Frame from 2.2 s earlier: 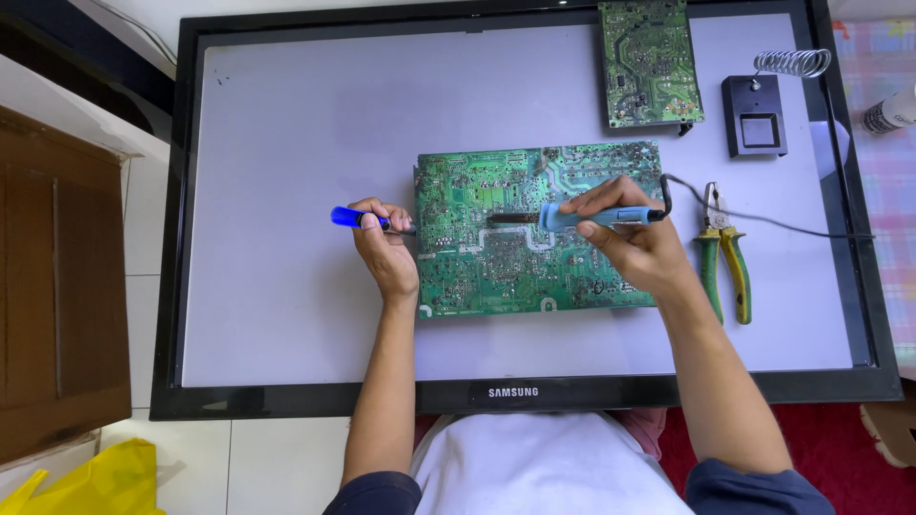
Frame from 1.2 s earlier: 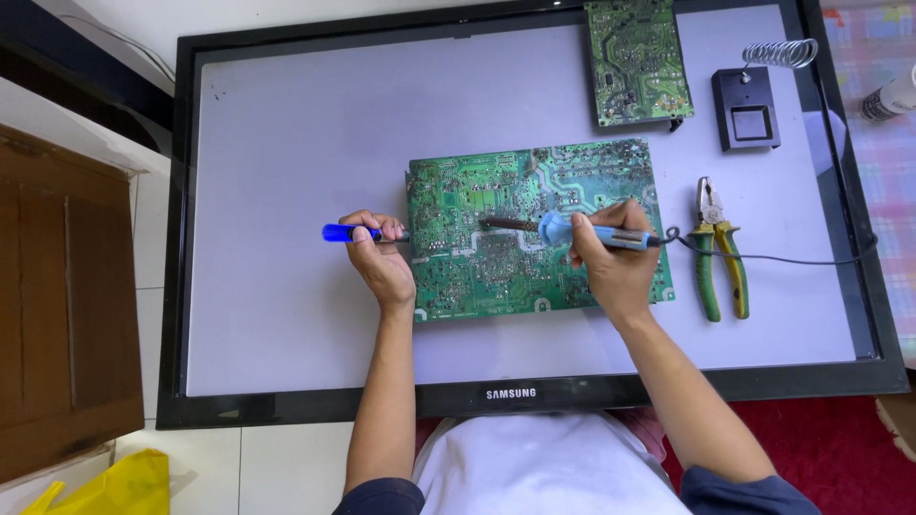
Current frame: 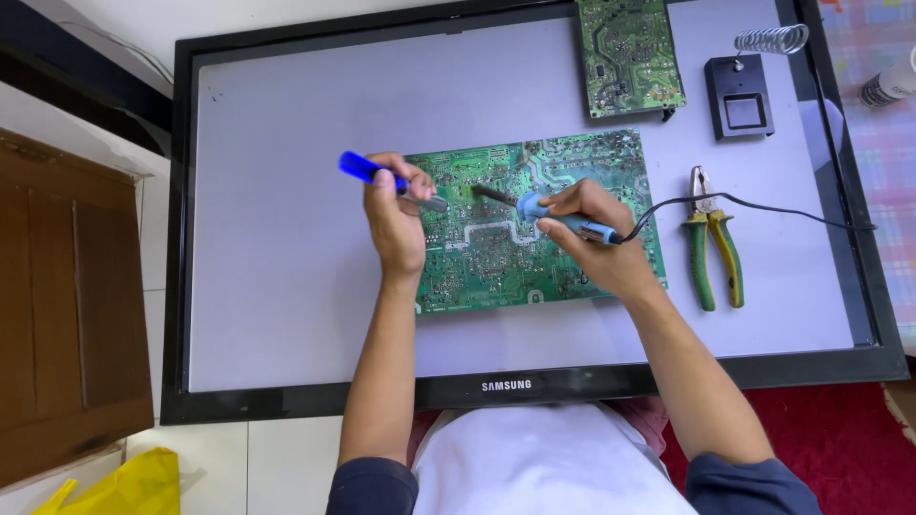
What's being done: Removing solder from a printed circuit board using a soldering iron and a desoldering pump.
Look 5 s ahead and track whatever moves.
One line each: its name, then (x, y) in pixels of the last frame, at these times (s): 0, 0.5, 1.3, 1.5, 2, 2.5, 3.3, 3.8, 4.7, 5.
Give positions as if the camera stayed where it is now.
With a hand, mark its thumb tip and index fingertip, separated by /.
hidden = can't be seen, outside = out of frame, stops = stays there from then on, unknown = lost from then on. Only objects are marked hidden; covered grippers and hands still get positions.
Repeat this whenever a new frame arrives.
light blue soldering iron: (548, 213) (597, 211) (570, 190) (546, 159) (482, 114) (459, 113) (467, 117) (483, 170) (551, 199) (549, 192)
blue and grey desoldering pump: (394, 182) (438, 177) (342, 210) (358, 218) (369, 212) (368, 221) (366, 232) stops
left hand: (379, 169)/(406, 174) (432, 166)/(454, 172) (314, 201)/(356, 203) (313, 215)/(370, 221) (368, 204)/(384, 217) (369, 214)/(384, 222) (369, 226)/(382, 232) stops
right hand: (537, 222)/(552, 214) (607, 192)/(616, 204) (587, 167)/(597, 167) (553, 130)/(564, 134) (460, 80)/(486, 83) (432, 78)/(461, 74) (444, 91)/(461, 87) (475, 179)/(475, 164) (553, 194)/(567, 187) (546, 187)/(555, 178)

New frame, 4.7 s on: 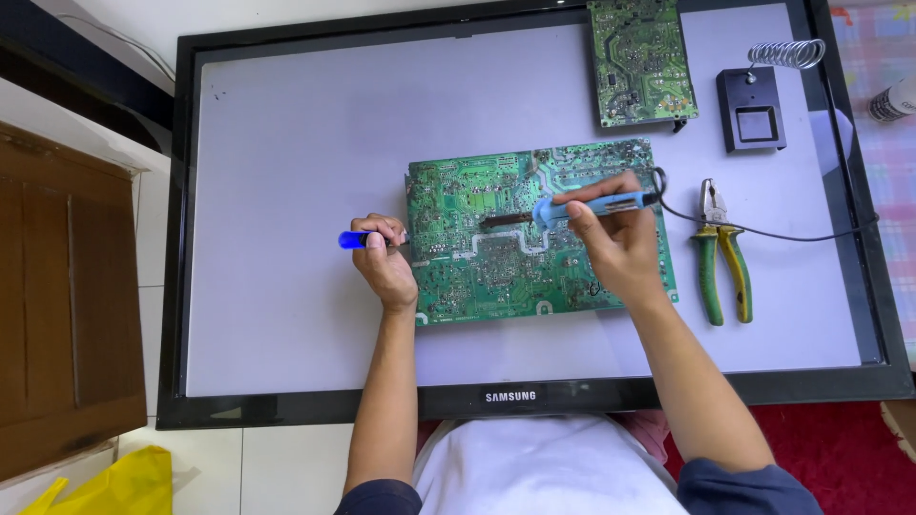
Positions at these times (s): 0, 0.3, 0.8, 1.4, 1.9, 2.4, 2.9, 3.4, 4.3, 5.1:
light blue soldering iron: (563, 210) (562, 202) (574, 184) (564, 186) (565, 211) (544, 176) (577, 191) (557, 183) (562, 188) (500, 176)
blue and grey desoldering pump: (374, 239) (373, 239) (374, 239) (375, 239) (375, 241) (372, 241) (375, 243) (373, 239) (375, 241) (355, 230)
left hand: (374, 231)/(389, 241) (374, 230)/(388, 240) (375, 230)/(389, 240) (376, 233)/(392, 241) (375, 234)/(393, 242) (372, 233)/(390, 241) (373, 234)/(391, 242) (373, 233)/(391, 241) (373, 234)/(390, 241) (349, 220)/(367, 228)
right hand: (565, 205)/(580, 198) (558, 197)/(568, 189) (590, 160)/(597, 163) (570, 164)/(580, 165) (577, 195)/(586, 196) (541, 164)/(553, 160) (605, 170)/(611, 175) (559, 169)/(572, 165) (562, 178)/(573, 173) (485, 173)/(495, 168)

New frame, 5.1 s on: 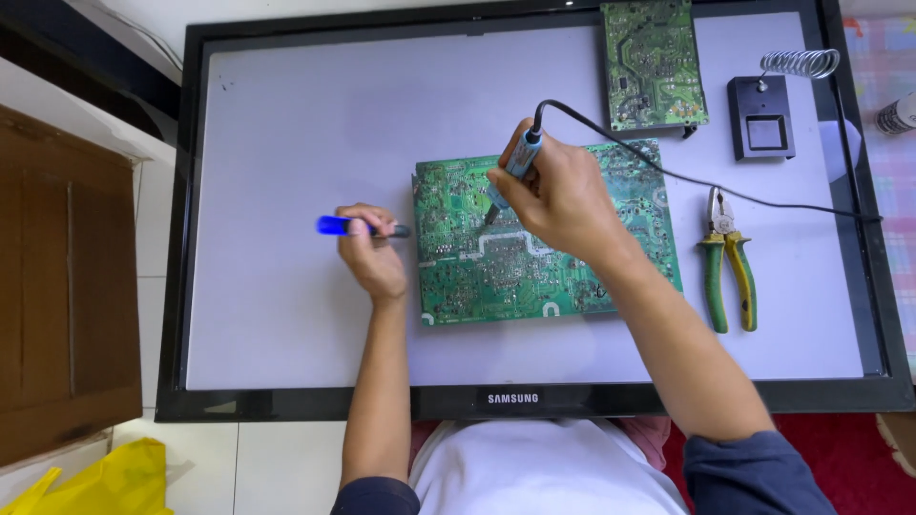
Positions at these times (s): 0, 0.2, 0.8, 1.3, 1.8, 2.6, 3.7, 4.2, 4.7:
light blue soldering iron: (511, 177) (521, 183) (571, 189) (583, 190) (605, 201) (594, 204) (606, 208) (628, 202) (594, 208)
blue and grey desoldering pump: (362, 227) (339, 204) (422, 183) (437, 190) (452, 190) (376, 224) (452, 189) (468, 181) (347, 205)
left hand: (357, 217)/(374, 226) (316, 191)/(342, 198) (407, 165)/(430, 177) (425, 173)/(446, 187) (449, 170)/(467, 188) (357, 207)/(387, 223) (448, 176)/(467, 189) (501, 180)/(491, 177) (355, 183)/(354, 187)
right hand: (496, 175)/(506, 169) (505, 184)/(515, 176) (564, 179)/(574, 174) (584, 176)/(592, 172) (609, 182)/(616, 183) (606, 185)/(614, 189) (619, 190)/(626, 197) (649, 179)/(655, 186) (608, 189)/(614, 193)

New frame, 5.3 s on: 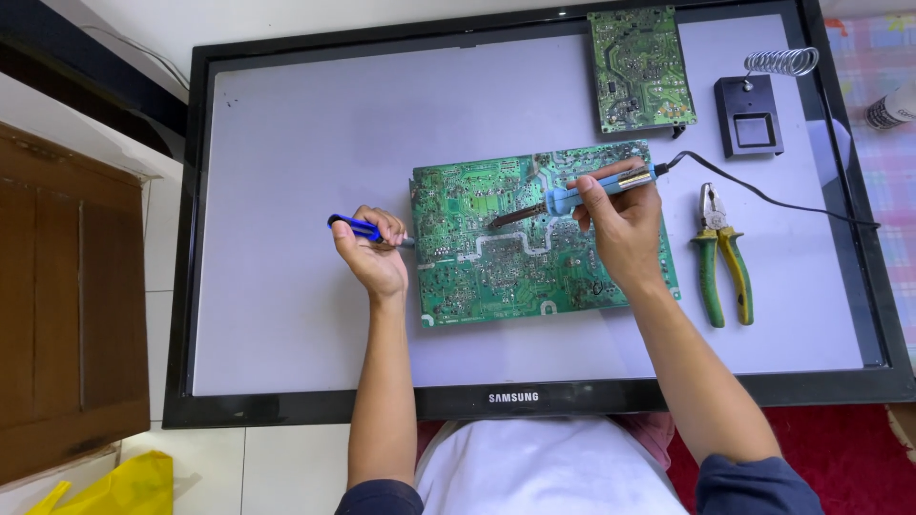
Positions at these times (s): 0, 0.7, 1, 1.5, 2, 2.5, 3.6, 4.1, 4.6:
light blue soldering iron: (577, 195) (558, 183) (576, 189) (576, 181) (558, 176) (555, 177) (539, 155) (540, 180) (576, 226)
left hand: (330, 224)/(382, 237) (364, 215)/(383, 225) (363, 220)/(386, 226) (365, 227)/(385, 233) stops
right hand: (582, 179)/(590, 182) (554, 178)/(565, 173) (586, 166)/(596, 173) (586, 159)/(592, 164) (555, 160)/(561, 157) (557, 167)/(562, 164) (528, 146)/(526, 142) (531, 170)/(538, 164) (581, 215)/(592, 217)

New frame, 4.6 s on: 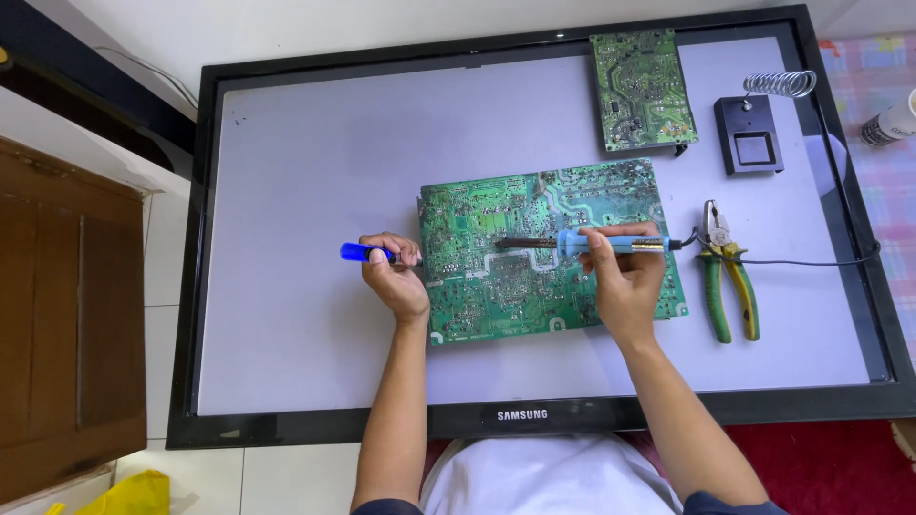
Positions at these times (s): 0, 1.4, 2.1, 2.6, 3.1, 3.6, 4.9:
light blue soldering iron: (585, 243) (581, 225) (579, 233) (534, 218) (563, 214) (583, 240) (608, 232)
blue and grey desoldering pump: (381, 255) (379, 254) (381, 256) (380, 257) (349, 249) (437, 213) (359, 231)
left hand: (375, 247)/(395, 252) (371, 245)/(392, 250) (374, 248)/(395, 253) (373, 248)/(392, 254) (328, 241)/(354, 241) (429, 197)/(450, 206) (349, 219)/(372, 219)
right hand: (590, 232)/(601, 235) (581, 210)/(593, 215) (580, 222)/(594, 225) (518, 214)/(526, 210) (556, 198)/(568, 202) (587, 227)/(594, 233) (620, 217)/(622, 224)

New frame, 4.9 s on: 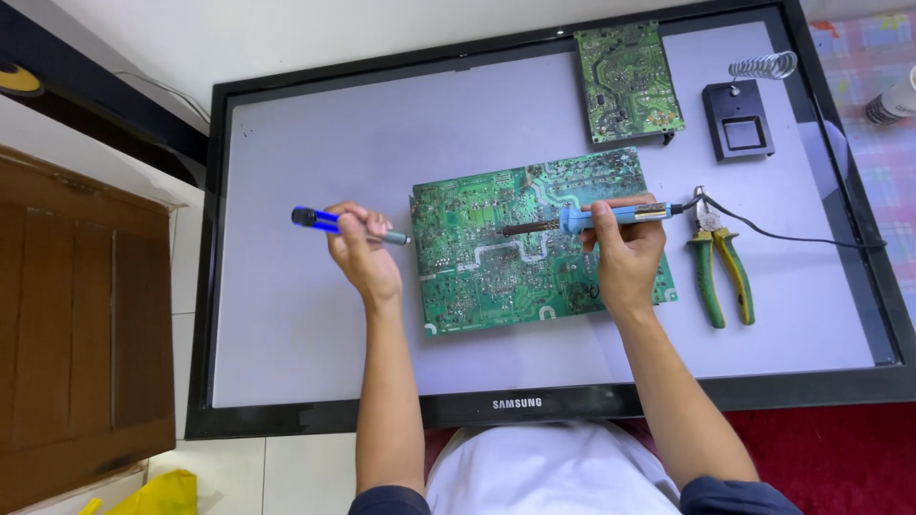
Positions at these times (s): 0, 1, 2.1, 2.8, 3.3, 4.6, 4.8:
light blue soldering iron: (587, 217) (522, 189) (565, 199) (576, 193) (561, 198) (571, 217) (571, 216)
blue and grey desoldering pump: (349, 226) (381, 243) (378, 251) stops
left hand: (339, 214)/(362, 214) (385, 233)/(400, 251) (373, 241)/(394, 252) stops
right hand: (597, 202)/(601, 210) (508, 185)/(520, 182) (556, 192)/(561, 186) (582, 177)/(589, 178) (557, 190)/(566, 185) (575, 207)/(588, 205) (574, 208)/(587, 210)

